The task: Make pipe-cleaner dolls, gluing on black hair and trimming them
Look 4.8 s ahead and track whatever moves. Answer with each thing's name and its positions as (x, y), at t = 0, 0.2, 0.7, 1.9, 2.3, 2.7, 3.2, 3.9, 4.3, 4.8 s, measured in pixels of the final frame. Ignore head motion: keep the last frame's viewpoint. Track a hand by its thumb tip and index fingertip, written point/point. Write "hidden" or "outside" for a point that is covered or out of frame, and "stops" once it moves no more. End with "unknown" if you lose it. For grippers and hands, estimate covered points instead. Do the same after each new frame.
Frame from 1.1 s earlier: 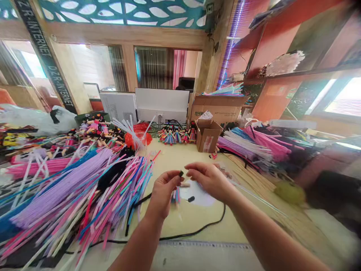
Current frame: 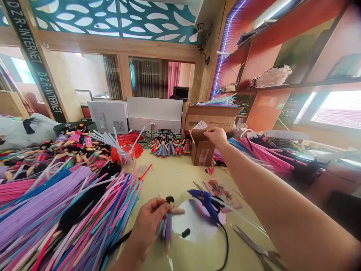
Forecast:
small black pipe-cleaner hair piece: (169, 200) (166, 202) (165, 201) (172, 199) (169, 198) (167, 197) (191, 199) (195, 195) (202, 201) (207, 207)
right hand: (205, 134)/(206, 135) (202, 133)/(204, 133) (200, 136)/(201, 130) (201, 134)/(202, 136) (199, 138)/(202, 135) (173, 153)/(173, 156) (191, 201)/(191, 201) (195, 199)/(196, 201) (202, 204)/(202, 207) unknown

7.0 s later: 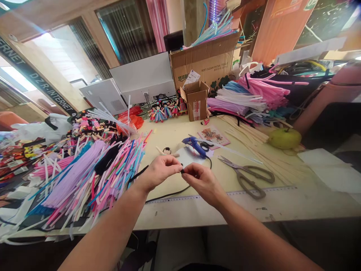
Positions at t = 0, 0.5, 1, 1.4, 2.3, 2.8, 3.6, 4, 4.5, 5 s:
small black pipe-cleaner hair piece: (182, 170) (184, 175) (185, 177) (188, 170) (188, 162) stops
blue hot glue gun: (195, 145) (195, 145) (195, 145) (195, 145) (195, 145) (194, 144) (198, 133) (197, 133) stops
left hand: (183, 167)/(181, 170) (185, 171)/(182, 174) (186, 172)/(180, 176) (176, 160)/(174, 163) (164, 149)/(164, 151) (165, 143)/(165, 146) (172, 144)/(171, 147) (172, 144)/(174, 148) stops
right hand: (182, 174)/(185, 177) (186, 177)/(188, 181) (186, 177)/(186, 179) (189, 171)/(190, 175) (242, 180)/(240, 172) (198, 154)/(199, 147) (192, 133)/(192, 137) (191, 133)/(192, 140) (189, 134)/(192, 142) (189, 135)/(191, 143)

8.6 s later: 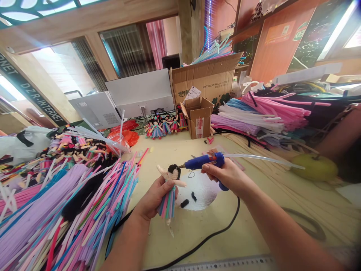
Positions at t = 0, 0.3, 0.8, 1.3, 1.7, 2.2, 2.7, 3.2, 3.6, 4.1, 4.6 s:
pipe-cleaner doll with striped skirt: (169, 193) (169, 193) (165, 183) (165, 183) (165, 182) (164, 185) (175, 192) stops
small black pipe-cleaner hair piece: (193, 196) (193, 196) (193, 196) (193, 196) (193, 196) (190, 191) (187, 174) (185, 177) (181, 177) stops
blue hot glue gun: (206, 163) (207, 164) (205, 163) (198, 171) stops
left hand: (174, 179)/(174, 183) (175, 180)/(175, 182) (167, 170)/(171, 169) (167, 171)/(169, 171) (165, 171)/(169, 170) (168, 175)/(168, 173) (180, 186)/(178, 180) (183, 187)/(180, 180) (183, 188)/(181, 180) (184, 189)/(182, 181) (184, 188)/(183, 178)
right hand: (200, 165)/(204, 173) (201, 169)/(206, 176) (204, 163)/(207, 171) (199, 170)/(201, 169) (204, 186)/(202, 187) (196, 192)/(195, 193) (188, 179)/(183, 171) (187, 182)/(181, 173) (184, 183)/(178, 172) (182, 182)/(177, 171) (182, 184)/(182, 172)

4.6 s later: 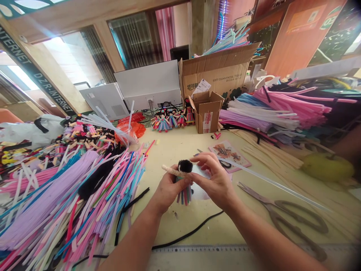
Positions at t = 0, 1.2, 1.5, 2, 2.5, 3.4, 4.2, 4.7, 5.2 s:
right hand: (190, 173)/(191, 162) (194, 168)/(191, 162) (192, 171)/(190, 165) (193, 171)/(190, 166) (193, 170)/(191, 166) (193, 170)/(192, 166) (194, 170)/(192, 168) (194, 170)/(193, 169) (198, 164)/(194, 163)

